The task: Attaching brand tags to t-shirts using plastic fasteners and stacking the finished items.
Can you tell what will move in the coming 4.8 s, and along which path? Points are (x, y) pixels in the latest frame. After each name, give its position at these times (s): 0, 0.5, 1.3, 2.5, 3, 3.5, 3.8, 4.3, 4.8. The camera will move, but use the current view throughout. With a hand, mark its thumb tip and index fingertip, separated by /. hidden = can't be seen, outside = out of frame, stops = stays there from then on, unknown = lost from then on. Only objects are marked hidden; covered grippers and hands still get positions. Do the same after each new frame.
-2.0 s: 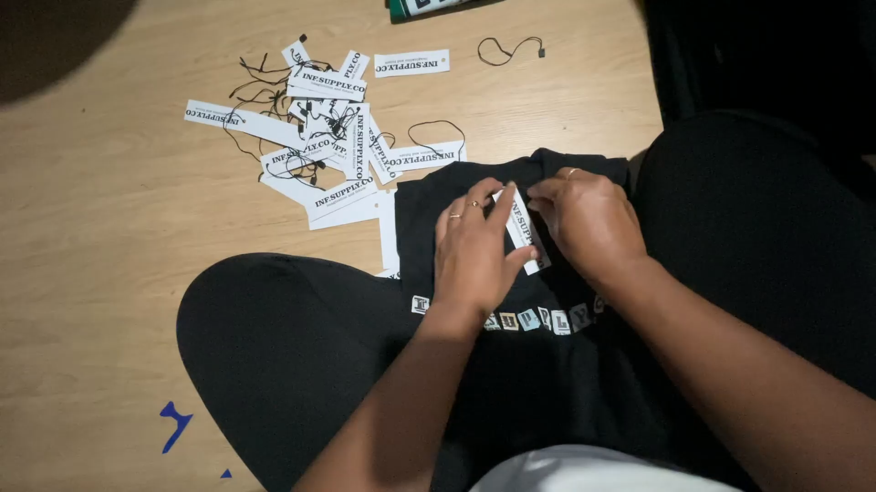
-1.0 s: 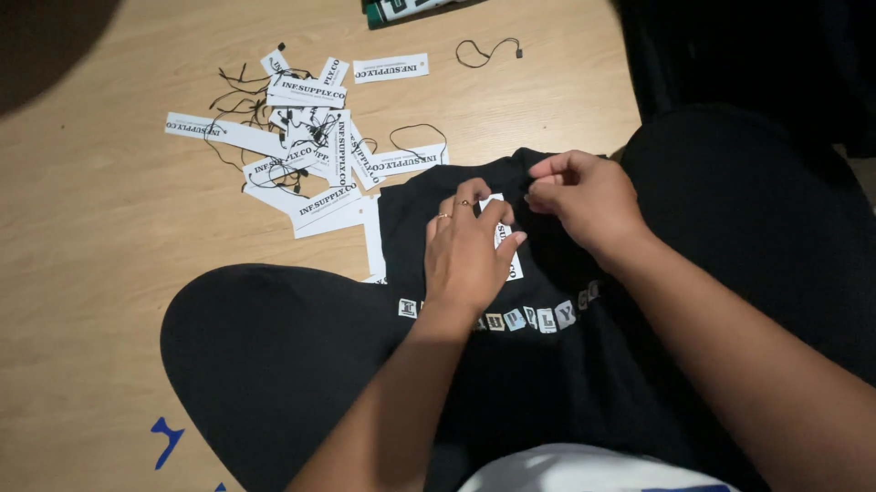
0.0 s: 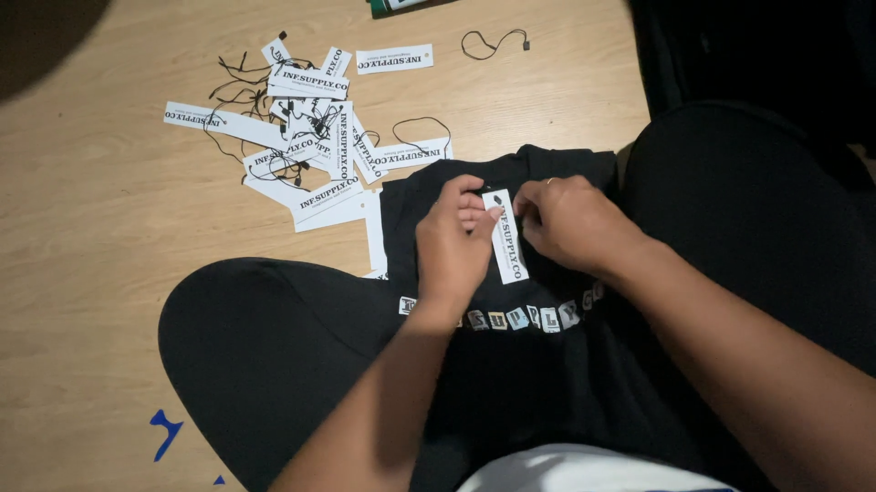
white INF.SUPPLY.CO brand tag: (506, 236) (492, 228) (492, 223) (481, 211) (487, 216) (489, 227) stops
left hand: (495, 212)/(479, 184) (476, 199)/(479, 183) (476, 196)/(475, 185) (472, 198)/(477, 178) (472, 198)/(462, 180) (494, 200)/(468, 179) (491, 202)/(472, 177) (489, 201)/(488, 184) (488, 202)/(485, 182)
right hand: (531, 221)/(524, 220) (519, 216)/(509, 212) (506, 252)/(512, 217) (503, 253)/(499, 220) (492, 262)/(502, 199) (515, 250)/(511, 230) (506, 242)/(512, 232) (501, 239)/(506, 221) (498, 256)/(515, 236)

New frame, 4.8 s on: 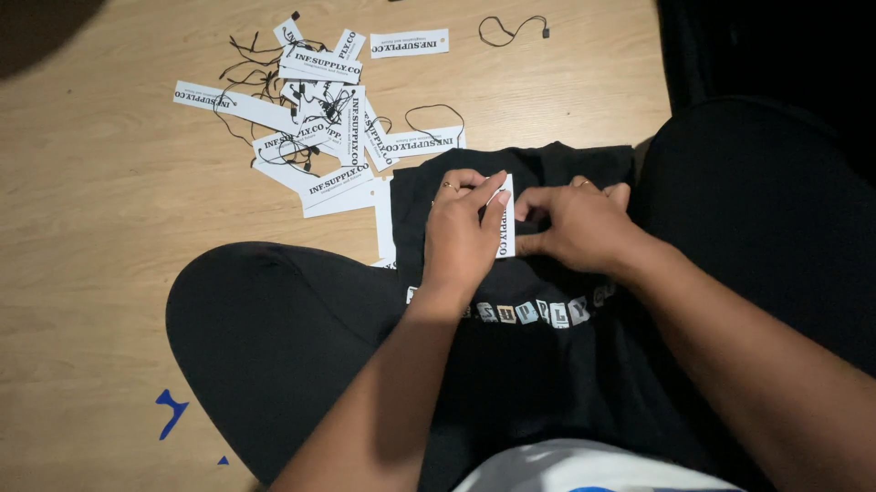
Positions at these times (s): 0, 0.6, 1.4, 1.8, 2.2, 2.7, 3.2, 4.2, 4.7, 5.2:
left hand: (500, 193)/(497, 173) (498, 194)/(497, 174) (495, 197)/(496, 173) (494, 198)/(497, 173) (492, 196)/(497, 174) (494, 197)/(497, 172) (496, 199)/(497, 176) (487, 187)/(455, 155) (439, 174)/(431, 151) (425, 175)/(419, 153)
right hand: (507, 249)/(525, 229) (508, 242)/(510, 224) (511, 248)/(530, 239) (517, 245)/(522, 237) (509, 237)/(515, 238) (503, 239)/(514, 250) (523, 243)/(534, 220) (515, 179)/(528, 140) (559, 162)/(566, 143) (553, 159)/(547, 127)

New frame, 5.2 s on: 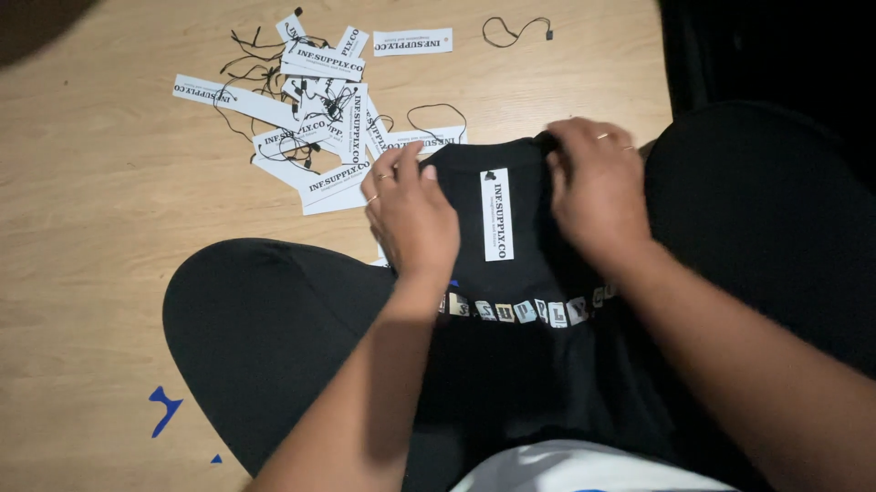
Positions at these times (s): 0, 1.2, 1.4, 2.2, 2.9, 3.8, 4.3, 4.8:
white INF.SUPPLY.CO brand tag: (497, 215) (503, 195) (503, 191) (502, 212) stops
left hand: (428, 174)/(422, 151) (508, 204)/(503, 162) (510, 195)/(502, 160) (501, 193)/(506, 181) (496, 223)/(496, 171) (476, 207)/(480, 202) (475, 215)/(452, 176) (515, 275)/(511, 196)
right hand: (555, 161)/(550, 129) (537, 262)/(507, 199) (537, 263)/(500, 213) (505, 228)/(504, 231) (528, 229)/(539, 215) (559, 166)/(549, 141) (540, 211)/(546, 159) (529, 242)/(513, 198)

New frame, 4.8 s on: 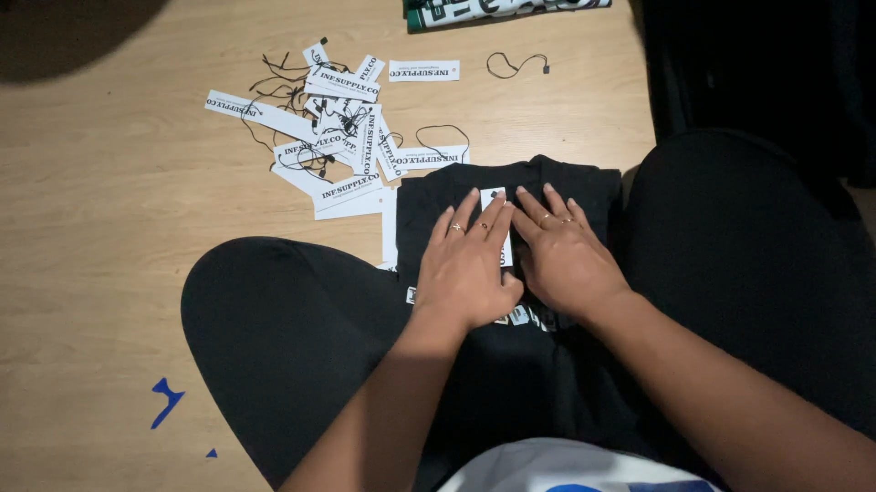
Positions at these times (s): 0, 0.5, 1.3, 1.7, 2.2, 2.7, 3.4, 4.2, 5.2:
white INF.SUPPLY.CO brand tag: (500, 227) (504, 226) (500, 214) (502, 213) (502, 220) (494, 223) (485, 203) stops
left hand: (509, 281)/(508, 209) (510, 263)/(505, 203) (504, 226)/(502, 198) (520, 222)/(504, 204) (511, 228)/(503, 206) (515, 248)/(496, 197) (426, 208)/(397, 182) (431, 202)/(398, 188) (412, 197)/(398, 195)
right hand: (524, 253)/(510, 213) (523, 260)/(511, 214) (502, 263)/(503, 221) (512, 256)/(509, 243) (555, 222)/(545, 219) (531, 211)/(550, 205) (557, 192)/(580, 174) (569, 196)/(578, 169) (570, 199)/(592, 171)

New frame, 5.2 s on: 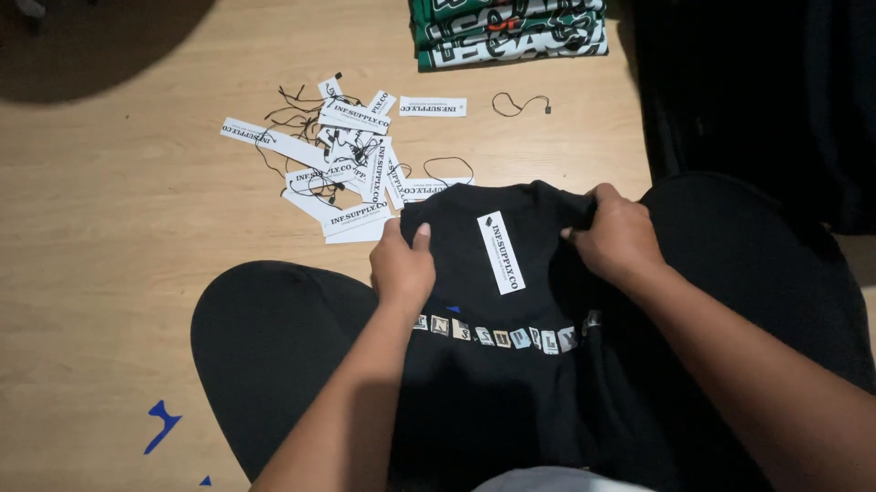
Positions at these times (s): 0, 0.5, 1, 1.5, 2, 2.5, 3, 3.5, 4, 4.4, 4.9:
black t-shirt with cut-out lettering: (504, 332) (499, 315) stops
white INF.SUPPLY.CO brand tag: (501, 253) (501, 253) (501, 253) (501, 253) (501, 253) (501, 253) (497, 246) (502, 235) (486, 215) (495, 227) (494, 233)
left hand: (417, 227)/(403, 224) (409, 223)/(398, 230) (406, 227)/(392, 219) (400, 210)/(391, 217) (433, 224)/(394, 221) (407, 205)/(385, 214) (502, 270)/(501, 219) (509, 268)/(499, 218) (488, 237)/(486, 218) (501, 246)/(491, 232) (498, 255)/(487, 238)
right hand: (569, 233)/(590, 206) (559, 226)/(590, 197) (569, 221)/(588, 202) (572, 220)/(587, 200) (567, 224)/(587, 200) (569, 221)/(586, 206) (526, 264)/(505, 227) (528, 265)/(510, 228) (525, 275)/(495, 228) (518, 267)/(502, 253) (519, 248)/(537, 215)

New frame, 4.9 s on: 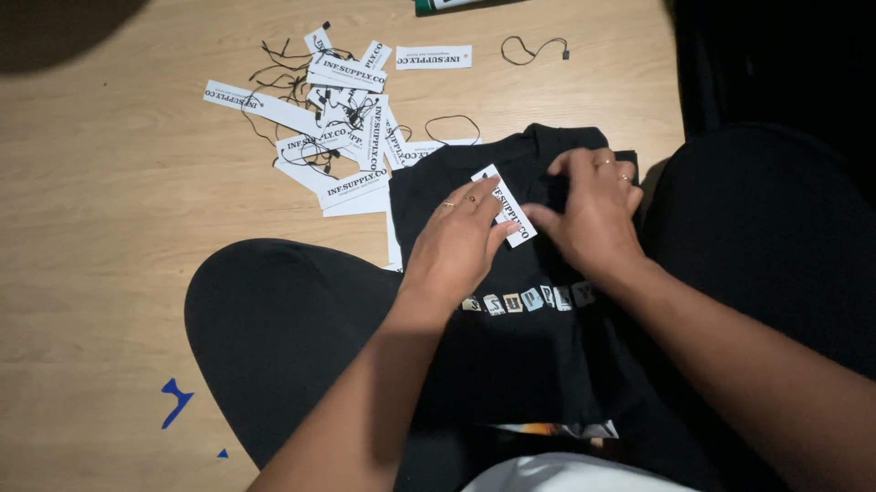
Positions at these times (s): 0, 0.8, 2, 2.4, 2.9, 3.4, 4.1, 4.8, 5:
black t-shirt with cut-out lettering: (511, 292) (514, 291) (508, 280) (502, 267) (505, 263) (817, 112) outside outside outside
left hand: (511, 224)/(499, 204) (510, 223)/(507, 192) (397, 189)/(396, 203) (419, 198)/(377, 168) (429, 190)/(422, 134) outside outside (560, 281)/(559, 198) (566, 310)/(533, 231)
right hand: (534, 215)/(555, 177) (560, 203)/(539, 178) (589, 186)/(603, 170) (575, 183)/(621, 136) (605, 218)/(558, 151) outside outside (577, 246)/(558, 191) (581, 306)/(542, 244)

